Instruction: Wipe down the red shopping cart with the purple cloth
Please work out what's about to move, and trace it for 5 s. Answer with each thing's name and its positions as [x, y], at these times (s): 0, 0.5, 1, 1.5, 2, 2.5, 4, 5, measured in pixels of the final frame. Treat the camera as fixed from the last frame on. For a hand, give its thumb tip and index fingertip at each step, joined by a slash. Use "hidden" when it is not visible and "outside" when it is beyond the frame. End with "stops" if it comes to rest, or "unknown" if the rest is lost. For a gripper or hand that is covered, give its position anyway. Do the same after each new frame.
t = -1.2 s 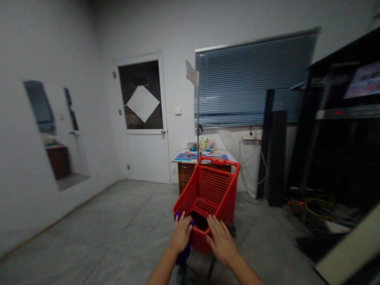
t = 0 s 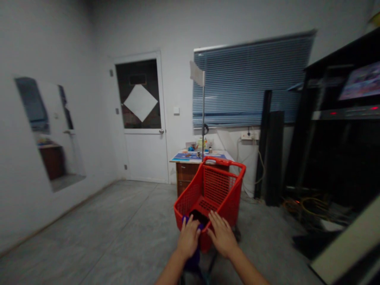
red shopping cart: [212, 201] [216, 202] [222, 204] [228, 203] [229, 202] [233, 206] [240, 211] [240, 213]
purple cloth: [191, 244] [186, 242] [189, 244] [193, 242] [189, 237] [190, 238] [194, 237] [195, 238]
left hand: [198, 230]/[201, 222] [192, 224]/[195, 218] [192, 224]/[195, 216] [195, 227]/[199, 217] [197, 224]/[199, 215] [199, 220]/[201, 213] stops
right hand: [208, 228]/[209, 215] [206, 225]/[209, 213] [206, 229]/[209, 214] [212, 222]/[213, 210] [211, 224]/[216, 209] [208, 228]/[213, 212] [207, 232]/[211, 216] [210, 228]/[213, 214]

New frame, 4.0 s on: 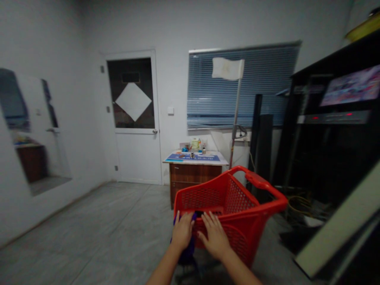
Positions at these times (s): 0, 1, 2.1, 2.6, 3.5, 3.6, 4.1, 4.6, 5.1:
red shopping cart: [230, 211] [230, 212] [230, 211] [230, 209] [228, 206] [227, 206] [227, 207] [228, 206] [225, 205]
purple cloth: [185, 237] [186, 239] [188, 235] [191, 235] [191, 234] [190, 232] [198, 233] [194, 232] [206, 234]
left hand: [190, 221]/[194, 213] [190, 220]/[193, 213] [197, 218]/[200, 212] [198, 219]/[201, 212] [197, 218]/[200, 210] [199, 217]/[202, 210] [204, 218]/[207, 211] [202, 218]/[204, 210] [210, 218]/[212, 211]
right hand: [198, 232]/[202, 216] [201, 228]/[205, 214] [205, 227]/[209, 213] [212, 223]/[216, 209] [212, 225]/[217, 210] [211, 225]/[217, 210] [210, 226]/[215, 211] [216, 224]/[219, 210] [217, 227]/[220, 211]

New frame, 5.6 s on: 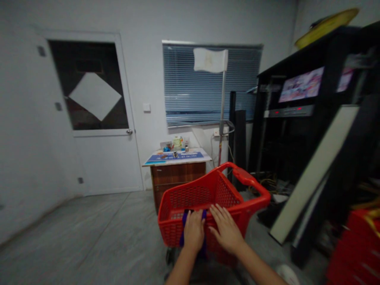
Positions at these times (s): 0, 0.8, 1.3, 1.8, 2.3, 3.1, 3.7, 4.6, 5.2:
purple cloth: [194, 232] [206, 236] [193, 234] [189, 232] [197, 229] [198, 233] [199, 233] [210, 232] [200, 232]
left hand: [201, 219]/[203, 210] [207, 215]/[209, 208] [197, 217]/[198, 209] [196, 214]/[197, 207] [203, 215]/[204, 206] [202, 214]/[202, 206] [204, 215]/[205, 206] [211, 212]/[211, 204] [203, 211]/[203, 204]
right hand: [209, 227]/[209, 208] [216, 225]/[215, 207] [210, 226]/[210, 206] [215, 219]/[215, 203] [215, 221]/[214, 204] [215, 222]/[216, 204] [222, 220]/[223, 201] [222, 221]/[223, 202] [230, 216]/[229, 199]

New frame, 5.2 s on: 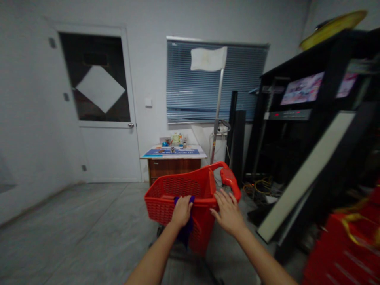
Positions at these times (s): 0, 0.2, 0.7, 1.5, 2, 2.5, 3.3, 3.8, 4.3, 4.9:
red shopping cart: [195, 199] [194, 194] [190, 194] [191, 193] [190, 193] [189, 192] [191, 188] stops
purple cloth: [185, 221] [193, 219] [198, 219] [198, 219] [201, 219] [198, 217] [198, 216] [195, 217] [194, 215] [193, 214]
left hand: [190, 203]/[192, 197] [198, 202]/[200, 195] [203, 202]/[205, 194] [202, 202]/[203, 194] [206, 203]/[208, 193] [203, 200]/[206, 192] [202, 199]/[204, 191] [199, 199]/[202, 191] stops
right hand: [212, 208]/[214, 194] [211, 208]/[212, 194] [208, 207]/[210, 194] [212, 204]/[214, 191] [222, 200]/[223, 191] [215, 201]/[216, 191] [208, 207]/[210, 191] stops

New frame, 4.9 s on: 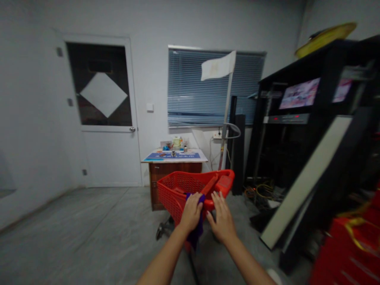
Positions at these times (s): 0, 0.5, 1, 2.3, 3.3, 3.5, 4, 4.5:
red shopping cart: [194, 191] [196, 191] [197, 192] [201, 194] [208, 196] stops
purple cloth: [195, 219] [195, 218] [187, 220] [177, 211] [176, 203] [174, 205] [177, 205] [178, 205]
left hand: [200, 203]/[202, 195] [199, 204]/[201, 195] [191, 201]/[193, 194] [188, 207]/[193, 196] [191, 203]/[193, 191] [187, 201]/[191, 191] [190, 199]/[192, 190] [195, 201]/[196, 190]
right hand: [207, 210]/[212, 193] [202, 211]/[208, 194] [211, 205]/[215, 190] [200, 210]/[203, 193] [192, 208]/[194, 191] [200, 203]/[203, 187] [198, 206]/[202, 189] [199, 207]/[202, 189]

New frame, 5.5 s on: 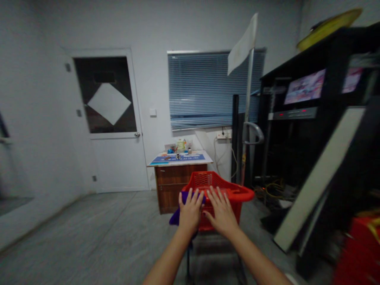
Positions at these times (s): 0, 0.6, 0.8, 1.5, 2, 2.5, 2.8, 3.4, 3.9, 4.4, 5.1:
red shopping cart: [214, 198] [214, 198] [214, 198] [212, 199] [208, 199] [208, 199] [207, 199] [207, 199] [207, 198] stops
left hand: [200, 203]/[203, 192] [201, 203]/[204, 193] [194, 201]/[198, 192] [198, 201]/[202, 192] [199, 199]/[201, 191] [198, 200]/[200, 191] [192, 201]/[196, 191] [193, 200]/[197, 191] [190, 199]/[193, 191] [202, 200]/[205, 192] [196, 198]/[198, 191]

